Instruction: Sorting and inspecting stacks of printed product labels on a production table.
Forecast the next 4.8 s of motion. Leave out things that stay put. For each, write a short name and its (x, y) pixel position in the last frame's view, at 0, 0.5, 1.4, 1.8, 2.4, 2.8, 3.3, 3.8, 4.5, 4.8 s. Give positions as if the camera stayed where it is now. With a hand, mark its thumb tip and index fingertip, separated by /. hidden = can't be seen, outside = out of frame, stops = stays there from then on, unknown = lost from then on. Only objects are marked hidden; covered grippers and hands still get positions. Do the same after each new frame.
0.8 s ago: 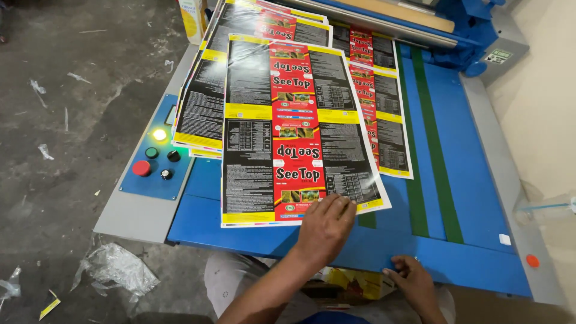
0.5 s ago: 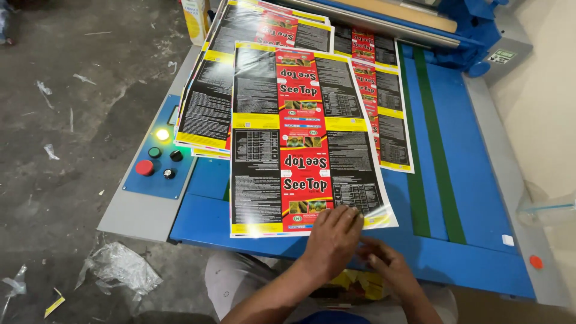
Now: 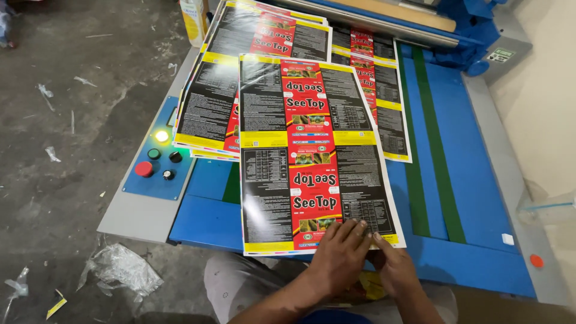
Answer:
printed See Top label sheet: (311, 142) (386, 149) (425, 197) (410, 206) (478, 172) (488, 168) (526, 161) stops
printed See Top label sheet: (237, 63) (237, 63) (281, 74) (281, 77) (284, 75) (285, 78) (284, 78) (281, 82) (308, 84) (321, 148)
left hand: (364, 260)/(369, 232) (367, 249)/(368, 226) (306, 175)/(286, 141) (303, 172)/(284, 144) (301, 166)/(284, 141) (298, 166)/(282, 141) (291, 161)/(290, 148) (293, 156)/(282, 152) (325, 178)/(334, 167) (367, 244)/(374, 226)
right hand: (380, 236)/(369, 231) (398, 238)/(394, 234) (434, 290)/(430, 285) (428, 299)/(426, 300) (402, 251)/(396, 252) (400, 238)/(393, 237) (398, 257)/(399, 249) (392, 257)/(391, 249) (387, 253)/(384, 245) (358, 248)/(349, 237)

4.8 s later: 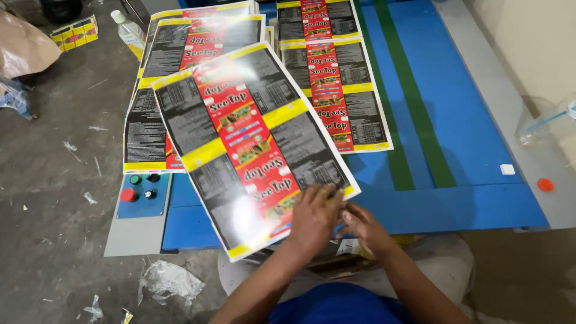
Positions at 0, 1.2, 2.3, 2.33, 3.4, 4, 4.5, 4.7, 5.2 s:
printed See Top label sheet: (245, 138) (350, 155) (358, 173) (358, 173) (344, 165) (335, 148) (332, 135) (331, 127) (331, 127)
printed See Top label sheet: (184, 72) (200, 86) (186, 71) stops
left hand: (338, 211)/(340, 192) (251, 177)/(230, 149) (221, 152)/(219, 141) stops
right hand: (345, 214)/(336, 206) (438, 234)/(433, 230) (444, 251)/(437, 248) (444, 251)/(438, 248) (420, 241)/(415, 236) (393, 213)/(390, 213) (390, 199)/(386, 199) (396, 209)/(390, 206) (393, 212)/(387, 210)

